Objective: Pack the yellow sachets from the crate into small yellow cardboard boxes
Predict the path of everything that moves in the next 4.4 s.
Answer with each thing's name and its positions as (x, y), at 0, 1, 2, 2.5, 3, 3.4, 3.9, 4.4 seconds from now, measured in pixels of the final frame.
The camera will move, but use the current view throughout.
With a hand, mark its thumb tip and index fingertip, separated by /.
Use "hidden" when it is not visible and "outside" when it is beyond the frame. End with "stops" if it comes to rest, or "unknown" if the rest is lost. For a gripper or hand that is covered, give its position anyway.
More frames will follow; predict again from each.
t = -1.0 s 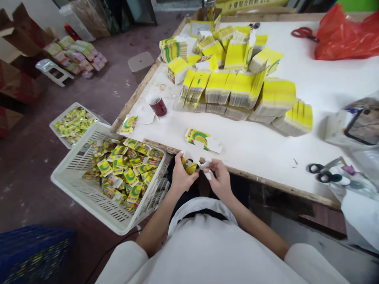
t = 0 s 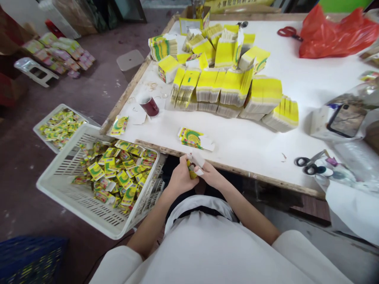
small yellow cardboard box: (193, 138) (193, 138) (193, 137) (175, 162) (184, 159) (188, 174) (191, 161) (192, 164)
left hand: (197, 175)/(192, 158) (191, 172)/(189, 157) (153, 167)/(139, 161) (162, 159)/(175, 151) (177, 158)/(178, 156) (201, 178)/(195, 158) (198, 171)/(185, 152) (198, 172)/(185, 155)
right hand: (191, 168)/(186, 155) (200, 169)/(193, 165) (198, 146)/(200, 140) (185, 174)/(189, 166) (196, 161)/(198, 160) (198, 165)/(193, 168) (199, 163)/(200, 157) (208, 154)/(193, 157)

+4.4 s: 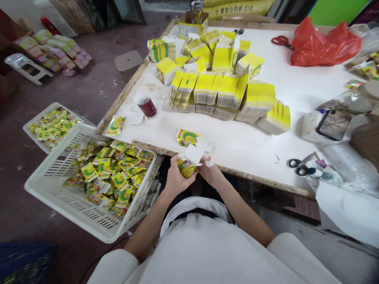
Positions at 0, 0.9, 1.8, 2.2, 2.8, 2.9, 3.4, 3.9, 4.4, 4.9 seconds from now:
small yellow cardboard box: (189, 165) (194, 160) (178, 162) (182, 164) (186, 166) (187, 165) (188, 159) (192, 162) (194, 163) (114, 167)
left hand: (195, 173)/(183, 156) (192, 168)/(187, 155) (182, 171)/(174, 157) (185, 174)/(179, 158) (187, 175)/(184, 159) (188, 173)/(184, 158) (182, 162)/(176, 157) (188, 165)/(183, 158) (188, 167)/(184, 159) (118, 167)/(103, 166)
right hand: (205, 155)/(190, 158) (200, 162)/(195, 146) (190, 170)/(193, 150) (190, 167)/(188, 151) (195, 168)/(189, 165) (194, 168)/(189, 154) (197, 162)/(198, 144) (198, 159)/(199, 146) (198, 167)/(197, 145) (198, 147)/(197, 144)

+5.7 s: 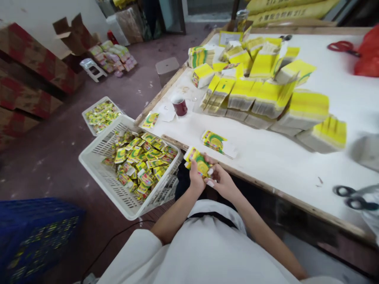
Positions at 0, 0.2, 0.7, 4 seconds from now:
small yellow cardboard box: (199, 163) (193, 172) (203, 188) (207, 172)
left hand: (191, 157)/(205, 159) (185, 163)/(195, 167) (199, 184)/(198, 180) unknown
right hand: (204, 180)/(210, 175) (196, 191)/(203, 181) (209, 193)/(211, 194) (212, 181)/(208, 175)

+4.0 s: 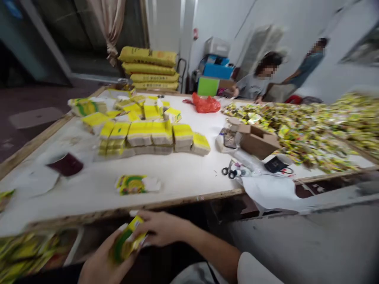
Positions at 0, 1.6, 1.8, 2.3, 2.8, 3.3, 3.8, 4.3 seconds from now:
small yellow cardboard box: (136, 185) (92, 261) (85, 274) (128, 244) (130, 250) (137, 256) (143, 257) (134, 258)
right hand: (140, 247)/(133, 241) (125, 252)/(127, 239) outside/(119, 263) (148, 228)/(140, 239) (141, 243)/(144, 234) (146, 235)/(129, 244) (135, 262)/(124, 239) (147, 252)/(128, 247)

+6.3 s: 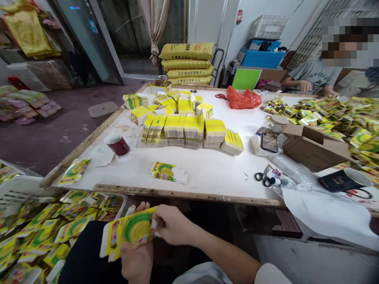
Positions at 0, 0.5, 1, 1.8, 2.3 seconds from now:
small yellow cardboard box: (131, 231) (139, 238) (145, 241) (138, 250) (146, 240)
right hand: (159, 230)/(159, 223) (160, 241)/(164, 238) (163, 245)/(170, 238) (154, 260)/(163, 246) (160, 254)/(167, 234)

